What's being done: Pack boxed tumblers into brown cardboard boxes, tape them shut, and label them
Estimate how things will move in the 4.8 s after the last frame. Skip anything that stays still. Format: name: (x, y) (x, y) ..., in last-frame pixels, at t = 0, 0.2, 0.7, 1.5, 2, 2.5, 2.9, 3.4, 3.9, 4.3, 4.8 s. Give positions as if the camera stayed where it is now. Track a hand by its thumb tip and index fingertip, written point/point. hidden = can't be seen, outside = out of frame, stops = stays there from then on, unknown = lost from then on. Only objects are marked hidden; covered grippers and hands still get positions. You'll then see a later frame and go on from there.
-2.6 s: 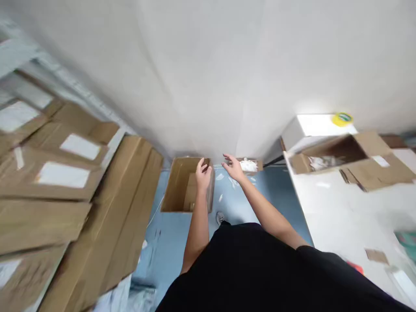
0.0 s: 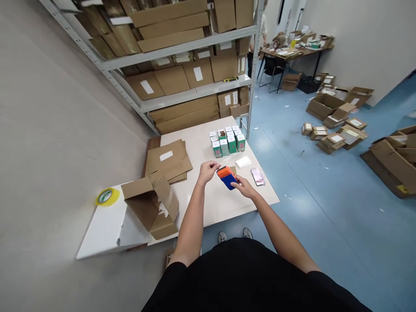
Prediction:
orange and blue tape dispenser: (227, 177) (228, 181) (215, 175) (132, 210) (110, 231) (107, 228) stops
left hand: (221, 165)/(220, 167) (214, 160)/(214, 163) (207, 181)/(201, 171) (80, 251)/(77, 242) (37, 307)/(39, 297) (91, 237)/(84, 232) (150, 192)/(147, 183) (188, 173)/(187, 165) (212, 153)/(210, 148) (216, 155)/(215, 147) (212, 157)/(209, 152)
right hand: (232, 183)/(231, 182) (232, 184)/(230, 183) (220, 180)/(219, 179) (137, 216)/(142, 213) (112, 236)/(115, 230) (119, 220)/(114, 213) (171, 189)/(172, 178) (209, 169)/(212, 161) (218, 150)/(220, 144) (219, 151)/(219, 147) (215, 155)/(214, 150)

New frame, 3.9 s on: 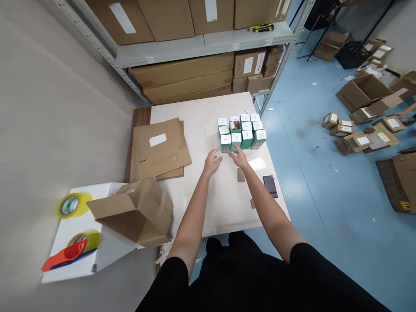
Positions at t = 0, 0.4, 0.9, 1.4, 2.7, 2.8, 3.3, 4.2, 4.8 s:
green and white tumbler box: (226, 143) (224, 143) (218, 152) (213, 179) (213, 203) (214, 204) (215, 202) (231, 200) (231, 201)
left hand: (222, 156)/(219, 147) (225, 153)/(224, 142) (219, 156)/(215, 148) (211, 184)/(211, 177) (208, 198)/(209, 194) (210, 198)/(213, 196) (213, 201)/(213, 194) (230, 205)/(231, 193) (232, 209)/(234, 194)
right hand: (229, 153)/(232, 142) (229, 151)/(229, 143) (224, 155)/(222, 146) (218, 186)/(218, 176) (215, 209)/(220, 199) (215, 211)/(220, 202) (237, 202)/(239, 195) (271, 186)/(276, 180) (251, 204)/(250, 193)

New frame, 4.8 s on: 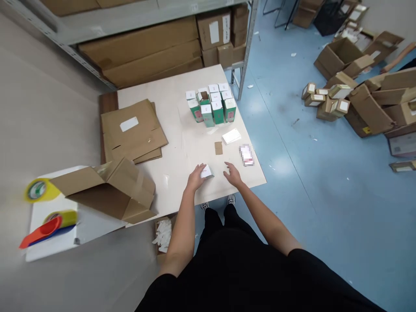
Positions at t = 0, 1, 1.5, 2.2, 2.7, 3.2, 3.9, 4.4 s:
green and white tumbler box: (206, 172) (191, 181) (191, 180) (191, 182) (189, 183) (189, 184) (187, 187) (187, 187)
pink tumbler: hidden hidden hidden (195, 177) (193, 176) (176, 172) (150, 174) (151, 163)
left hand: (207, 179)/(207, 165) (190, 169)/(184, 164) (193, 175)/(194, 170) (194, 186)/(191, 171) (195, 187)/(192, 173) (194, 187)/(190, 172) (155, 170)/(126, 143) (146, 162)/(118, 132)
right hand: (224, 172)/(224, 162) (198, 187)/(196, 172) (199, 182)/(198, 171) (203, 175)/(203, 167) (192, 182)/(196, 174) (172, 165)/(179, 157) (130, 161)/(147, 147) (153, 181)/(163, 140)

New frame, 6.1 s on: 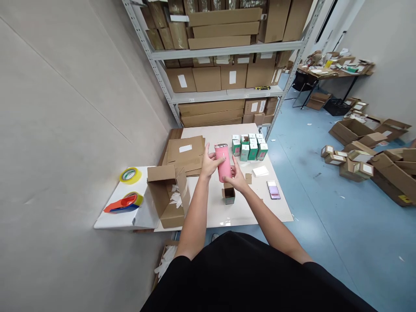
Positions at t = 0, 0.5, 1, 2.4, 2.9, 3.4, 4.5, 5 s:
pink tumbler: (223, 162) (224, 162) (224, 165) (227, 182) (229, 188) (229, 193) hidden hidden
left hand: (226, 156)/(208, 142) (229, 157)/(210, 142) (228, 159)/(210, 142) (228, 177)/(229, 171) (229, 189)/(232, 186) (220, 190)/(219, 186) (226, 197)/(228, 191) (226, 196)/(228, 190)
right hand: (221, 177)/(233, 155) (222, 175)/(236, 154) (223, 177)/(236, 155) (234, 192)/(236, 184) unknown

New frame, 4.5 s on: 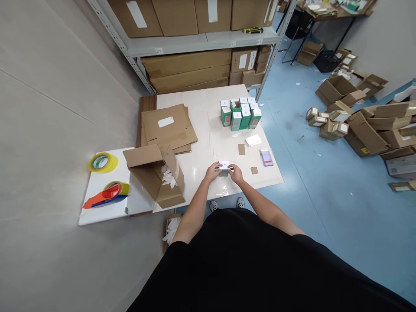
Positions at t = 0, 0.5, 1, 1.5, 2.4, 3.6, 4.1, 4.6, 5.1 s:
orange and blue tape dispenser: (107, 195) (107, 195) (107, 195) (107, 195) (107, 195) (124, 185) (222, 157) (255, 169) (258, 170)
green and white tumbler box: (224, 168) (224, 168) (202, 153) stops
left hand: (221, 171)/(223, 166) (221, 171)/(222, 165) (201, 158)/(201, 150) (199, 155)/(196, 147) (165, 190)/(154, 183) (80, 238)/(78, 231) (179, 166)/(177, 161) (219, 159)/(217, 155) (226, 150)/(224, 145)
right hand: (229, 170)/(227, 168) (227, 171)/(225, 167) (205, 156)/(202, 149) (207, 155)/(205, 147) (185, 182)/(178, 173) (139, 188)/(137, 188) (226, 164)/(224, 163) (257, 173)/(254, 170) (255, 159)/(254, 153)

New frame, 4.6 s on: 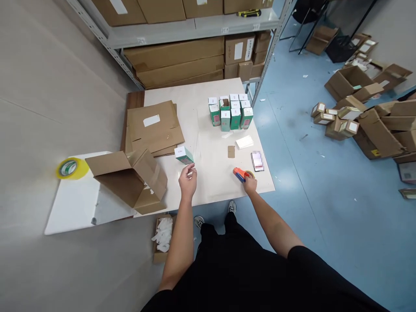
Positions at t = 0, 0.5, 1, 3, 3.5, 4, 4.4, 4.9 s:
flat brown cardboard box with white label: (153, 127) (153, 127) (153, 127) hidden (156, 119) (141, 88) (149, 73) (197, 134)
left hand: (194, 170)/(194, 164) (202, 160)/(201, 154) (169, 162)/(162, 153) unknown
right hand: (245, 181)/(243, 177) (241, 167)/(240, 161) (194, 149)/(191, 138) unknown

